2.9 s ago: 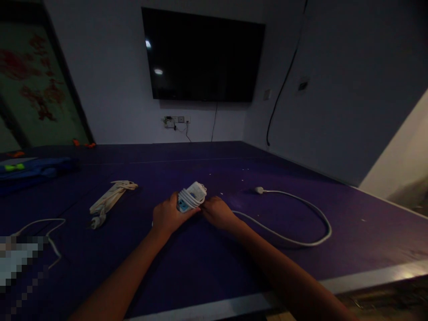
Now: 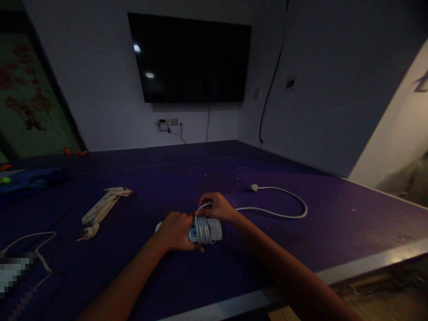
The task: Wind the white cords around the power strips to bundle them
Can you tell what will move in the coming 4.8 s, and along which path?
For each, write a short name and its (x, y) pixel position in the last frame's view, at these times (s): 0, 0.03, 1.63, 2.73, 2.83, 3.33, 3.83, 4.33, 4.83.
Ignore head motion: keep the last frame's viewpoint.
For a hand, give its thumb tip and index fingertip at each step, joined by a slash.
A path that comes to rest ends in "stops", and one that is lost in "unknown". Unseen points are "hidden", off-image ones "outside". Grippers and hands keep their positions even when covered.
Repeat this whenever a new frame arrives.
white and blue power strip with cord: (191, 231) (193, 232) (193, 214) (187, 205) (189, 207) (189, 211) (186, 211) stops
left hand: (204, 252)/(194, 225) (205, 254)/(194, 226) (207, 228)/(188, 210) (189, 204)/(178, 197) (184, 199)/(178, 197) (187, 199)/(189, 201) (187, 199)/(187, 203) (181, 196)/(182, 204) (185, 200)/(183, 203)

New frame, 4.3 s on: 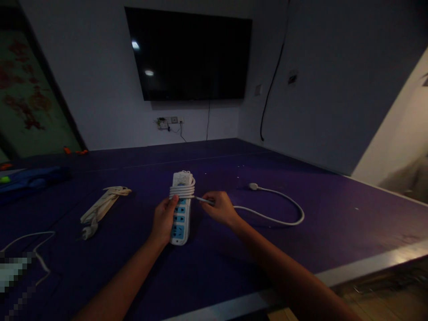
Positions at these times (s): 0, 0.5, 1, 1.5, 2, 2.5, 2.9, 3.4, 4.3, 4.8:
left hand: (179, 196)/(180, 203) (183, 199)/(182, 203) (184, 200)/(182, 204) (181, 201)/(180, 211) (182, 201)/(179, 212) (182, 202)/(180, 203) (182, 203)/(174, 209) (187, 208)/(180, 198) (182, 199)/(188, 210) (175, 196)/(177, 210)
right hand: (200, 202)/(200, 207) (193, 203)/(200, 210) (196, 200)/(200, 207) (193, 203)/(198, 209) (193, 203)/(198, 210) (192, 206)/(195, 213) (197, 213)/(194, 216) (187, 207)/(191, 218) (189, 207)/(189, 210) (189, 208)/(189, 213)

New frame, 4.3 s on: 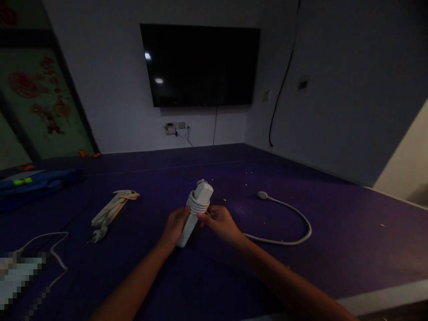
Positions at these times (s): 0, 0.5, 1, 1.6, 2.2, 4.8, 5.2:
white and blue power strip with cord: (194, 212) (185, 208) (184, 205) (192, 209) (193, 206) (176, 206) (182, 204)
left hand: (190, 206)/(195, 218) (183, 202)/(184, 216) (189, 206)/(182, 211) (198, 216)/(184, 205) (195, 217)/(186, 197) unknown
right hand: (197, 214)/(196, 217) (196, 215)/(196, 220) (195, 223)/(193, 226) (196, 212)/(199, 231) (200, 211)/(200, 217) (202, 216)/(204, 224) (199, 221)/(203, 229)

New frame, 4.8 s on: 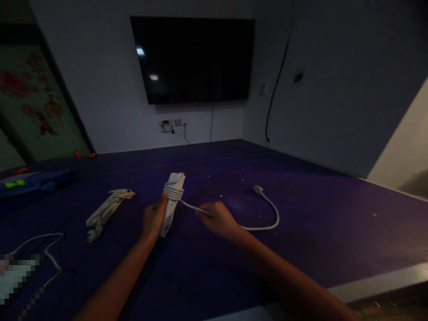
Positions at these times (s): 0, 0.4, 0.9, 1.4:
white and blue power strip with cord: (171, 203) (177, 201) (181, 204) (181, 202)
right hand: (197, 213)/(200, 220) (194, 217)/(198, 225) (190, 219)/(195, 228) unknown

